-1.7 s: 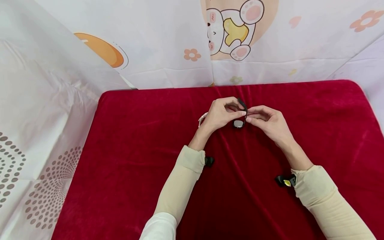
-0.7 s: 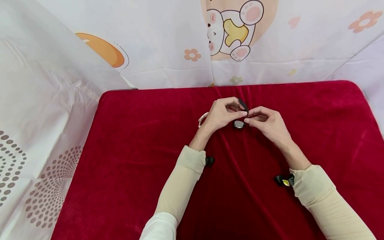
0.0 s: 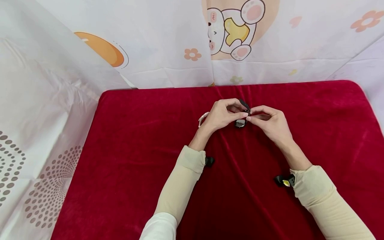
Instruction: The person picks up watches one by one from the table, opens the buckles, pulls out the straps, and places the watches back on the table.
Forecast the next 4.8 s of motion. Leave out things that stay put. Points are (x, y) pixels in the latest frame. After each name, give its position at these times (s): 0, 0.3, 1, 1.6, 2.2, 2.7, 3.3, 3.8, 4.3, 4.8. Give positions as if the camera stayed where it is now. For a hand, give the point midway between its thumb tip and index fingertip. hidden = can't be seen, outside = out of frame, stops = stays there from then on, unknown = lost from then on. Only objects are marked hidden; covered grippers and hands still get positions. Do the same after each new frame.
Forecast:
left hand: (247, 112) (247, 112) (244, 110) (243, 107) (242, 105) (240, 104) (240, 102) (239, 101) stops
right hand: (248, 115) (249, 115) (247, 117) (248, 117) (249, 116) (252, 114) (255, 112) (257, 109) (263, 103) (263, 105)

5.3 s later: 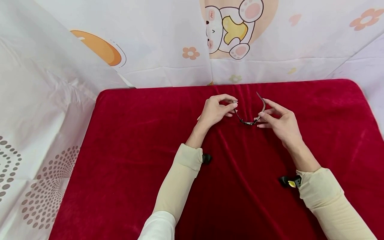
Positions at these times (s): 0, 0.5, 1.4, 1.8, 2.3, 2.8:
left hand: (237, 102) (236, 106) (236, 110) (236, 110) (235, 109) (233, 106)

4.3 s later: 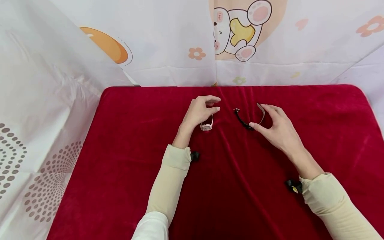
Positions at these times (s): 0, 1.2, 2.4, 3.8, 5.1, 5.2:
left hand: (219, 104) (210, 110) (204, 114) (202, 118) stops
right hand: (255, 114) (245, 119) (234, 122) (226, 125) (217, 128) (217, 128)

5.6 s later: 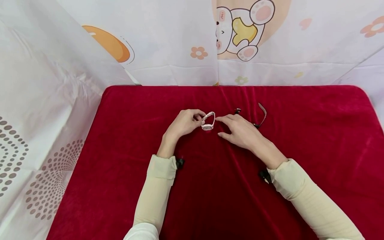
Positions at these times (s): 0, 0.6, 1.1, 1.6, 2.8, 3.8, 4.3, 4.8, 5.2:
left hand: (203, 119) (204, 119) (204, 120) (204, 119) (204, 119) (209, 123) (211, 124) stops

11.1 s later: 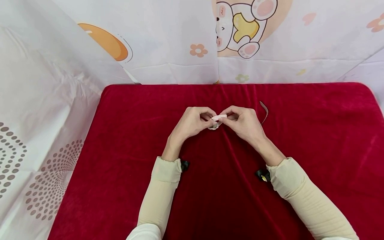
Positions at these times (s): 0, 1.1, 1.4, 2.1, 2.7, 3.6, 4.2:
right hand: (219, 117) (218, 117) (219, 117) (220, 116) (220, 115) (222, 113) (224, 110)

